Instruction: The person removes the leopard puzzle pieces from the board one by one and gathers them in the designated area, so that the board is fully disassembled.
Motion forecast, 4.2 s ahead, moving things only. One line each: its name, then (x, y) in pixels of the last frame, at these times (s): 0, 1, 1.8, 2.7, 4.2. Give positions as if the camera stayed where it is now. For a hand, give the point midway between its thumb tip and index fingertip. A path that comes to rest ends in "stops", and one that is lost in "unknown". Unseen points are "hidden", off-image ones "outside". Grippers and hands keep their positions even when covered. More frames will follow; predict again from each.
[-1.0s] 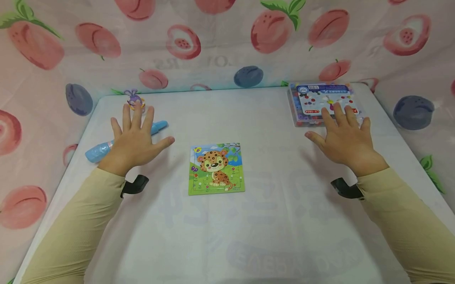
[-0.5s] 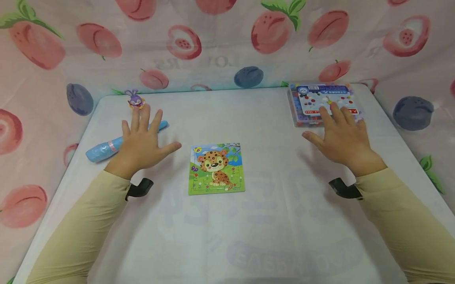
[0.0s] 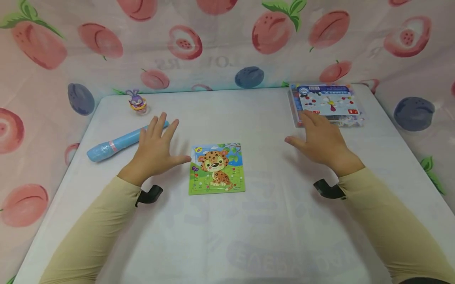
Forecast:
left hand: (185, 139) (204, 157) (215, 162) (216, 161) (219, 163)
right hand: (293, 127) (248, 146) (234, 153) stops

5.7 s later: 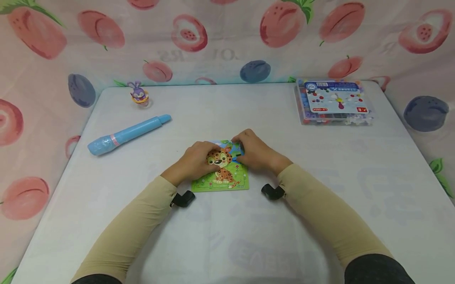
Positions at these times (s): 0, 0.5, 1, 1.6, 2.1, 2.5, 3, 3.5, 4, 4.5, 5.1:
blue puzzle piece with green leaves: (234, 150) (238, 147) (264, 145) (292, 149) (307, 150) (315, 150) (319, 149) stops
right hand: (236, 149) (240, 145) (267, 141) (296, 146) (311, 148) (319, 148) (325, 147) (324, 147) (310, 142) (268, 145) (236, 151)

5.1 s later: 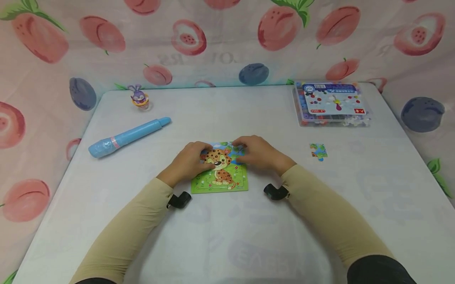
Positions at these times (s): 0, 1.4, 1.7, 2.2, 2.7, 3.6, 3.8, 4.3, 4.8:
puzzle piece with spotted leopard forehead: (219, 153) (219, 153) (218, 153) (218, 152) (218, 151) (253, 144) (265, 144) (289, 147) (295, 150)
right hand: (235, 152) (226, 150) (225, 149) (224, 148) (223, 146) (261, 141) (273, 142) (297, 147) (301, 150)

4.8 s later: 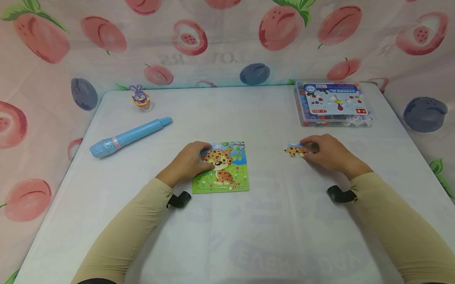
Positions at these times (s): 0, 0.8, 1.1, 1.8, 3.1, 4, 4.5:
left hand: (215, 156) (215, 156) (214, 156) (214, 156) (204, 155) unknown
right hand: (302, 150) (304, 152) (303, 150) (276, 147) (217, 159) stops

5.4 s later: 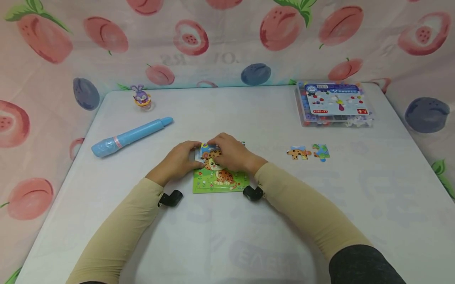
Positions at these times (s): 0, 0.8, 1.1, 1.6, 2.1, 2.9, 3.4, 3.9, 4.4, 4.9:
puzzle piece with leopard ear and yellow spot: (208, 151) (221, 150) (239, 148) (261, 150) (271, 151) (277, 153) stops
right hand: (212, 151) (224, 145) (243, 143) (267, 147) (276, 151) (281, 151) (277, 148) (254, 156) (242, 171) (239, 171)

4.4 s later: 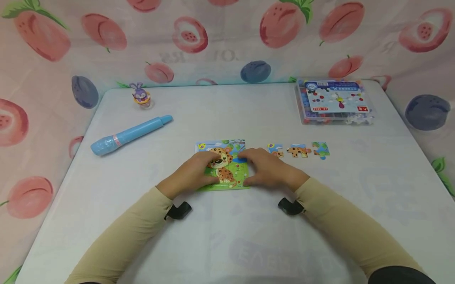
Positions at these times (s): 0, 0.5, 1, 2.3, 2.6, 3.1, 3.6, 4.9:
blue-green puzzle piece with leopard cheek: (234, 164) (234, 164) (234, 164) (234, 164) (227, 159) (227, 157) (226, 157) (264, 151)
left hand: (221, 169) (221, 169) (216, 164) stops
right hand: (242, 169) (239, 169) (234, 166) (231, 160) (229, 160) (231, 156) (231, 155) (270, 149)

